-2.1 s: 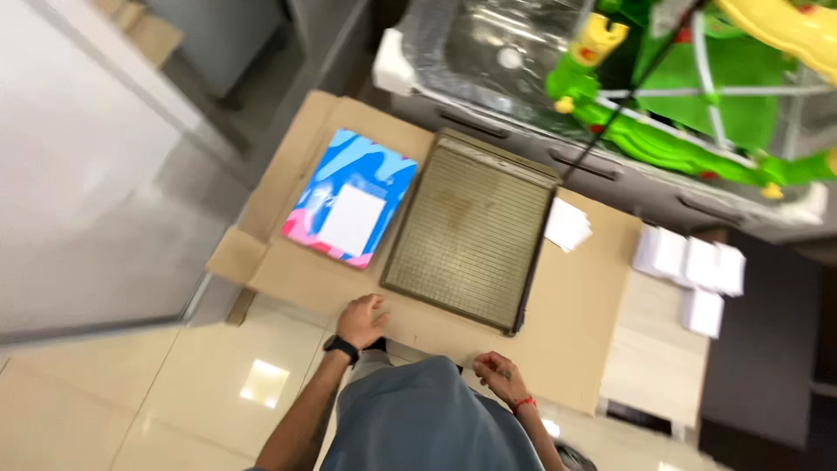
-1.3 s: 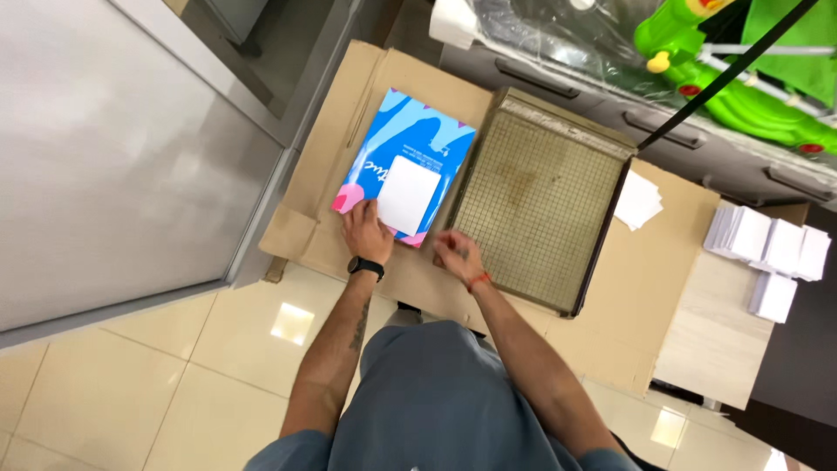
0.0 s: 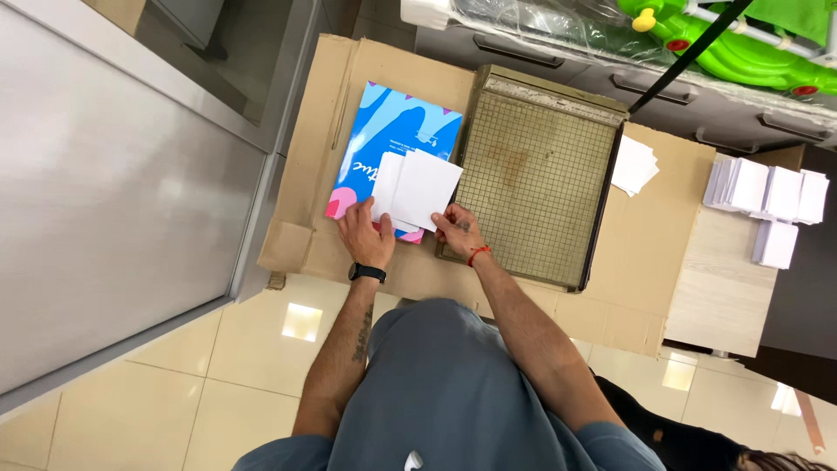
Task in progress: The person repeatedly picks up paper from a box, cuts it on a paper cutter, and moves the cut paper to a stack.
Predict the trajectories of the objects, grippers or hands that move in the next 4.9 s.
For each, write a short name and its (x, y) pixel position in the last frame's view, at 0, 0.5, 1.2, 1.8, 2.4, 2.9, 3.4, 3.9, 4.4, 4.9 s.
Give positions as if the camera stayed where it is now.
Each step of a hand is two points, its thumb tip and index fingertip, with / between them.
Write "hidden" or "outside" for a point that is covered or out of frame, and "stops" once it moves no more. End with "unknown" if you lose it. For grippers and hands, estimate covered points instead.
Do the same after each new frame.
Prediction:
white paper sheets: (425, 190) (430, 204) (481, 230) (499, 230) (509, 237) (521, 231) (558, 235) (574, 182) (599, 151) (610, 146)
left hand: (385, 215)/(373, 194) (406, 211)/(407, 203) (463, 226)/(474, 220) (480, 225)/(493, 217) (490, 232)/(488, 229) (501, 233)/(494, 245) (553, 240)/(539, 242) (563, 189)/(574, 164) (584, 164)/(591, 136) (596, 158)/(603, 133)
right hand: (432, 213)/(437, 221) (438, 224)/(444, 231) (502, 230)/(503, 224) (515, 238)/(516, 229) (527, 241)/(526, 235) (557, 260)/(558, 256) (581, 246)/(576, 246) (582, 193)/(581, 194) (609, 158)/(610, 162) (610, 158)/(622, 165)

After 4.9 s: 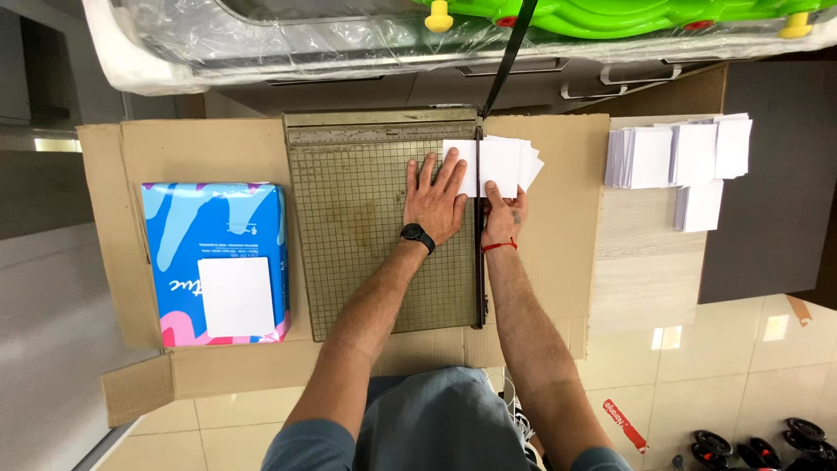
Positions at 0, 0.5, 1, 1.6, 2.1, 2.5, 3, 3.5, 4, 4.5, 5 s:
white paper sheets: (480, 169) (480, 167) (478, 164) (489, 169) (494, 179) (492, 178) (494, 173) (487, 173) (498, 177) stops
black paper cutter blade arm: (521, 26) (521, 26) (521, 26) (521, 26) outside (585, 96) (514, 263) (511, 252) (498, 241) (504, 245) (494, 242)
left hand: (464, 194)/(465, 160) (465, 194)/(466, 160) (464, 192)/(464, 158) (471, 181)/(467, 159) (475, 188)/(475, 151) stops
right hand: (487, 179)/(505, 179) (489, 176)/(506, 175) (487, 173)/(507, 172) (584, 77)/(593, 56) outside (649, 39)/(729, 14) (517, 410)/(528, 363) (500, 385)/(520, 351) (490, 364)/(509, 339) (505, 371)/(519, 344) (480, 376)/(498, 344)

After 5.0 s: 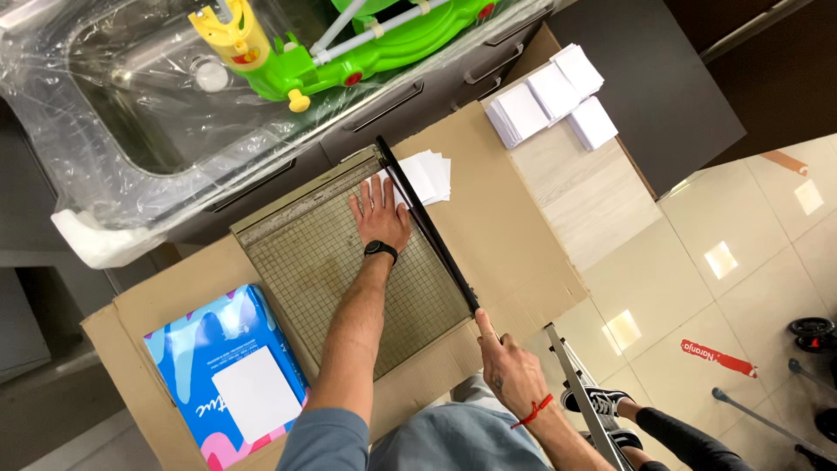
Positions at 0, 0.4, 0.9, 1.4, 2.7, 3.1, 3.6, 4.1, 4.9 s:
white paper sheets: (402, 182) (403, 187) (399, 186) (389, 182) (395, 187) (414, 185) stops
black paper cutter blade arm: (432, 233) (440, 234) (445, 242) (393, 105) (332, 46) stops
left hand: (402, 203)/(387, 177) (402, 206)/(388, 181) (400, 203)/(386, 178) (396, 199)/(381, 176) (394, 202)/(383, 184) (394, 206)/(377, 187) (396, 220)/(382, 202) (489, 427)/(478, 404) (468, 458)/(452, 438)
right hand: (479, 345)/(480, 310) (490, 331)/(485, 304) (509, 352)/(494, 315) (399, 65)/(418, 19) (413, 192)/(415, 188) (429, 188)/(432, 187) (502, 308)/(506, 315) (496, 368)/(494, 369) (434, 399)/(432, 395)

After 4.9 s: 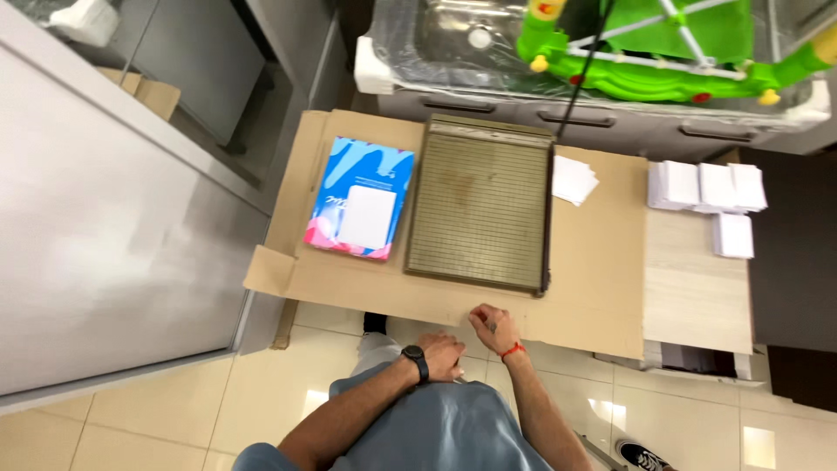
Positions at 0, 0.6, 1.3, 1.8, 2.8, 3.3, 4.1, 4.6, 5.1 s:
white paper sheets: (366, 217) (366, 217) (365, 216) (363, 212) (363, 211) (364, 211) (365, 210) (418, 234) (497, 246)
left hand: (465, 371)/(460, 354) (332, 298)/(337, 285) (329, 255)/(331, 246) (348, 242)/(348, 239) (349, 240)/(351, 235) (349, 240)/(351, 235) (347, 252)/(354, 236) (405, 232)/(412, 228) (474, 245)/(480, 241)
right hand: (469, 316)/(468, 314) (358, 251)/(358, 232) (361, 247)/(361, 231) (353, 245)/(359, 228) (353, 238)/(361, 227) (353, 237)/(363, 227) (364, 234)/(367, 232) (447, 246)/(444, 242) (522, 251)/(520, 245)

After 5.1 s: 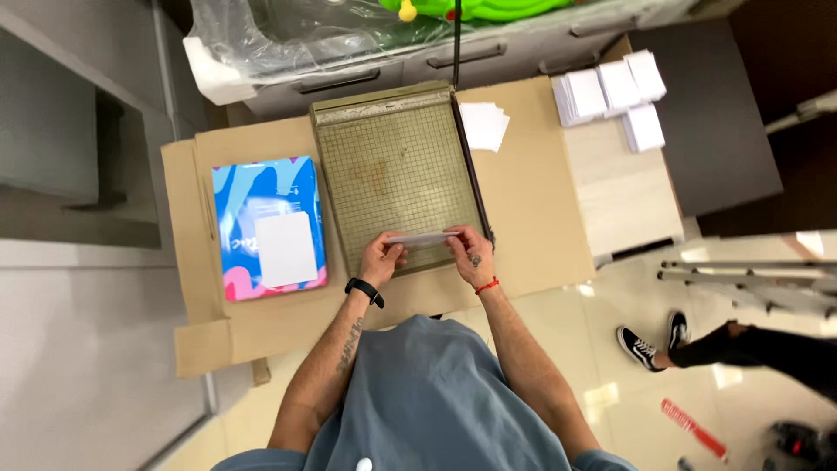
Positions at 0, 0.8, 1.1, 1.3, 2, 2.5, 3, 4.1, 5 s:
white paper sheets: (422, 238) (433, 235) (439, 239) (441, 243) (433, 214) (469, 192) (457, 137) (454, 131) (454, 131)
left hand: (401, 242)/(406, 235) (418, 242)/(423, 235) (418, 246)/(416, 252) (422, 248)/(415, 259) (419, 226)/(419, 238) (460, 198)/(436, 185) (451, 150)/(451, 131) (452, 143)/(447, 123) (450, 144)/(446, 124)
right hand: (448, 235)/(445, 229) (450, 230)/(445, 225) (454, 237)/(451, 233) (457, 243)/(455, 240) (492, 221)/(490, 221) (485, 198)/(486, 198) (475, 146)/(477, 147) (465, 146)/(473, 147) (464, 147)/(472, 148)

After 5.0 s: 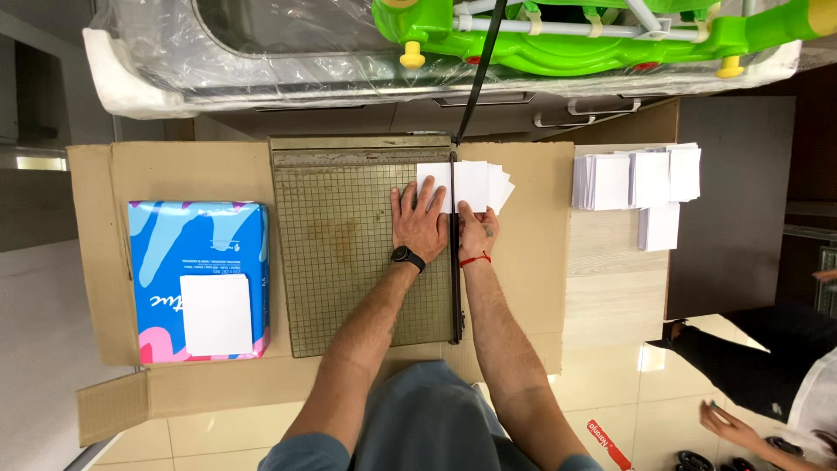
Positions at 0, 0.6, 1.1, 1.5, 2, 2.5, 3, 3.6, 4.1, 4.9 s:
black paper cutter blade arm: (490, 42) (490, 42) (490, 42) (490, 42) (490, 42) outside (475, 111) (458, 253) (453, 250) (455, 243)
left hand: (444, 211)/(444, 185) (446, 212)/(449, 185) (446, 210)/(448, 183) (450, 201)/(445, 185) (440, 191)/(441, 164) (438, 189)/(437, 154) (438, 191)/(437, 160) stops
right hand: (461, 202)/(470, 205) (460, 199)/(470, 203) (459, 199)/(469, 202) (456, 204)/(463, 206) (507, 187)/(509, 174) outside (451, 82)/(504, 58) (448, 383)/(468, 348) (438, 383)/(456, 351) (448, 356)/(458, 330)

